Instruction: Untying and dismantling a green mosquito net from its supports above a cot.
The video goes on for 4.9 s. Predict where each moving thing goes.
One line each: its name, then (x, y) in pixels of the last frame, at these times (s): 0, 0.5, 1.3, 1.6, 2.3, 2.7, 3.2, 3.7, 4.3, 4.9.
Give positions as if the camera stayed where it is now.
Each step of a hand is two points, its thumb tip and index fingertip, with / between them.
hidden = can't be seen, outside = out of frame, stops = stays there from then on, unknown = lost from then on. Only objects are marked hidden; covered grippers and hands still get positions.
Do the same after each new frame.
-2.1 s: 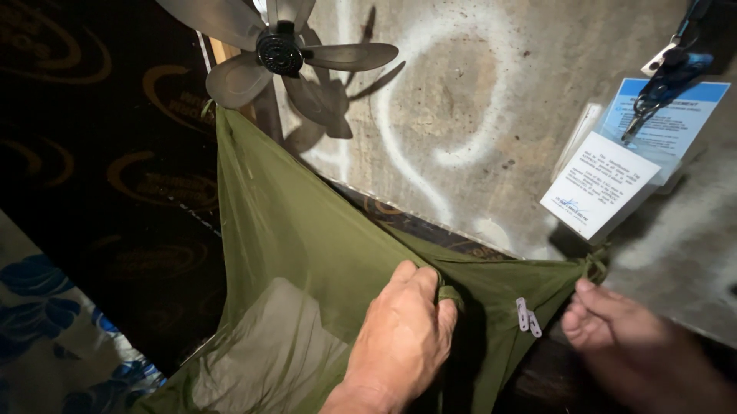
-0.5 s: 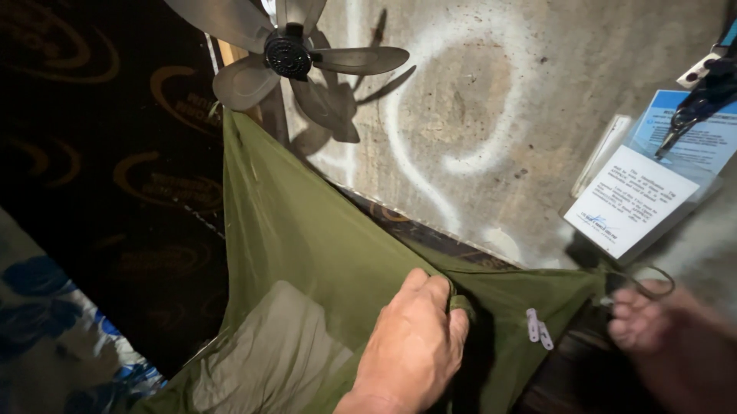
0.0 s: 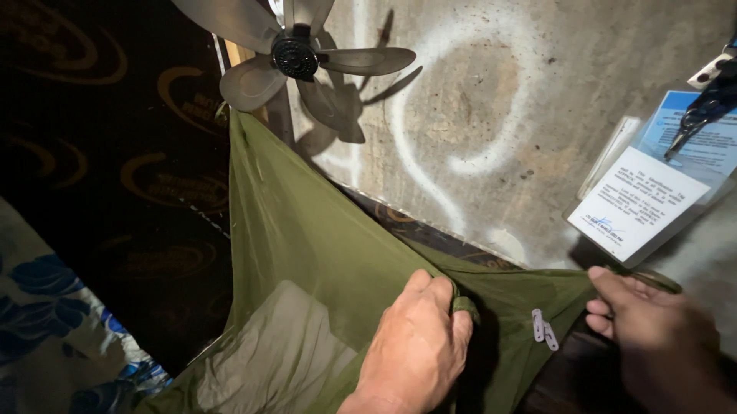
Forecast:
right hand: (600, 275)/(604, 286) (623, 276)/(616, 281) (605, 286)/(603, 300) (614, 276)/(613, 296) (615, 286)/(610, 299) (641, 304)/(637, 316) (697, 302)/(703, 301) unknown

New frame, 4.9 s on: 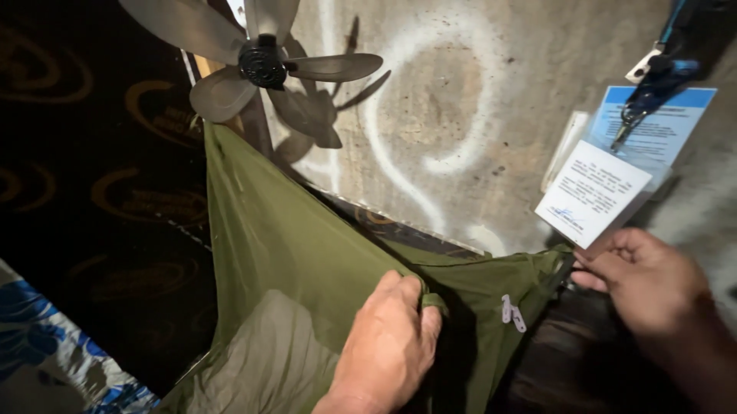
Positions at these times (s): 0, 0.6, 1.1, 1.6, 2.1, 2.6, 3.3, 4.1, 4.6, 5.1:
green mosquito net: (322, 287) (325, 285) (324, 287) (328, 287) (326, 286) (327, 289) (333, 293) (338, 294) (324, 292) (298, 305)
left hand: (431, 309)/(417, 304) (432, 308)/(418, 301) (432, 312)/(417, 308) (434, 312)/(421, 306) (433, 309)/(419, 303) (430, 316)/(417, 305) (431, 320)/(417, 312) (432, 317)/(417, 307) (440, 322)/(418, 282) (423, 341)/(419, 324)
right hand: (590, 251)/(588, 250) (613, 216)/(601, 213) (642, 243)/(655, 231) (645, 218)/(643, 210) (660, 211)/(665, 203) (659, 288)/(634, 280) (688, 227)/(663, 242) (686, 254)/(683, 242) (573, 308)/(563, 297) (463, 317)/(447, 302)

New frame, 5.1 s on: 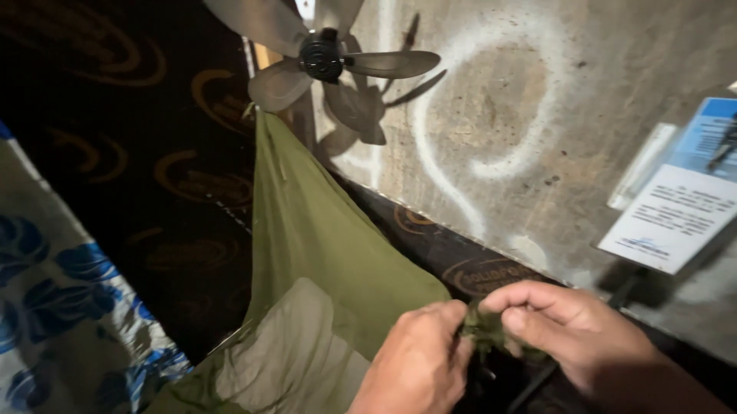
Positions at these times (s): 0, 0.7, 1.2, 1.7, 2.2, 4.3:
green mosquito net: (346, 293) (266, 306) (290, 325) (191, 334) (236, 369) (239, 341)
left hand: (470, 344)/(466, 327) (349, 307)/(358, 294) (179, 242)/(206, 232) outside (196, 292)/(211, 271) (167, 325)/(190, 327)
right hand: (510, 327)/(493, 310) (422, 367)/(406, 348) (390, 299)/(397, 292) (315, 210)/(335, 231) (211, 268)/(220, 271) unknown

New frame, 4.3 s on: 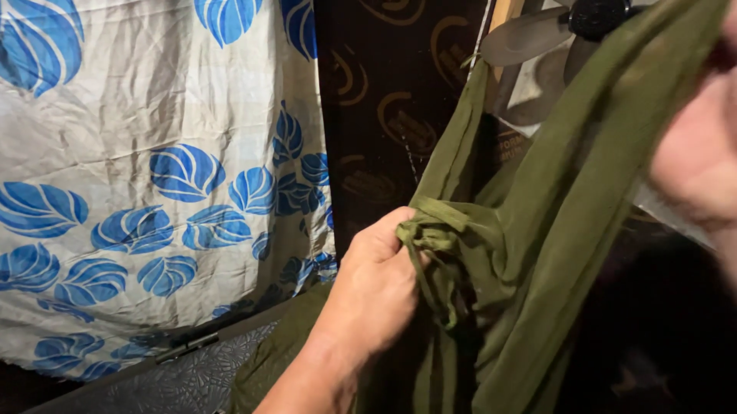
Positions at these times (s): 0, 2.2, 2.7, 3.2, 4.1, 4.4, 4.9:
green mosquito net: (495, 270) (504, 271) (399, 276) (368, 280) (418, 257) (425, 259) (414, 299)
left hand: (439, 233)/(454, 242) (428, 249)/(459, 226) (359, 222)/(381, 200) (326, 205)/(342, 190) (364, 267)/(387, 247) (373, 264)/(395, 243) (390, 293)/(390, 242)

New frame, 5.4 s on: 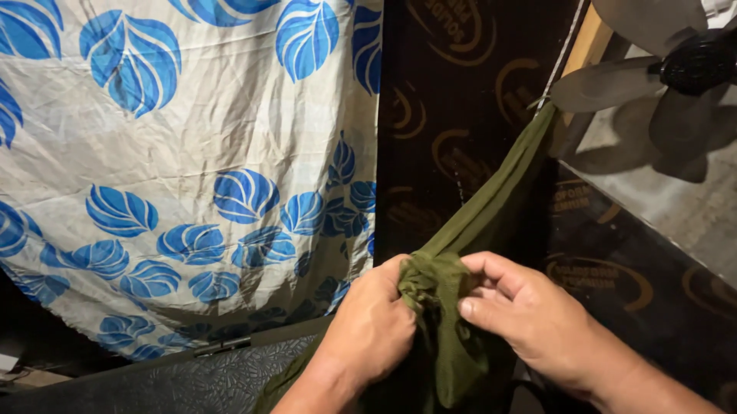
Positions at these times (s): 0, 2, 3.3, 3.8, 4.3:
green mosquito net: (443, 310) (458, 272) (485, 209) (484, 198) (460, 189)
left hand: (425, 291)/(438, 277) (460, 267)/(463, 253) (515, 115)/(536, 99) (529, 102)/(539, 95) (513, 83)/(525, 72)
right hand: (463, 306)/(441, 282) (499, 126)/(514, 112) (567, 139)/(580, 94) (583, 124)/(589, 90) (573, 90)/(586, 91)

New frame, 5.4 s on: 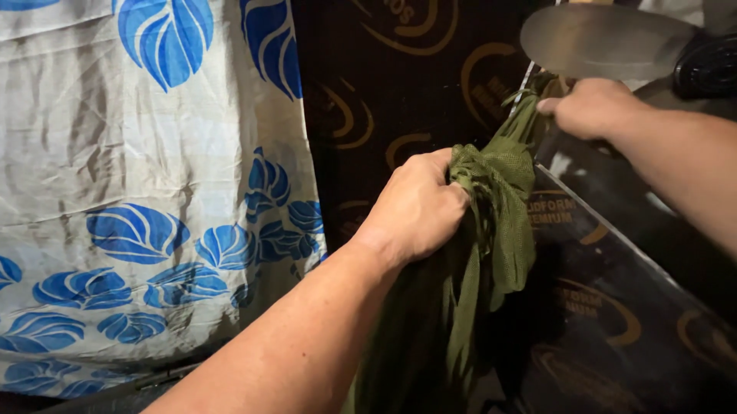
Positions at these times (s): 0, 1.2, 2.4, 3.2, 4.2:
green mosquito net: (466, 253) (492, 248) (493, 257) (487, 257) (486, 260)
left hand: (463, 187)/(485, 162) (458, 197)/(471, 173) (454, 207)/(466, 185) stops
right hand: (538, 108)/(575, 117) (532, 94)/(542, 116) (553, 93)/(549, 89) (560, 102)/(549, 109) (531, 100)/(539, 120)

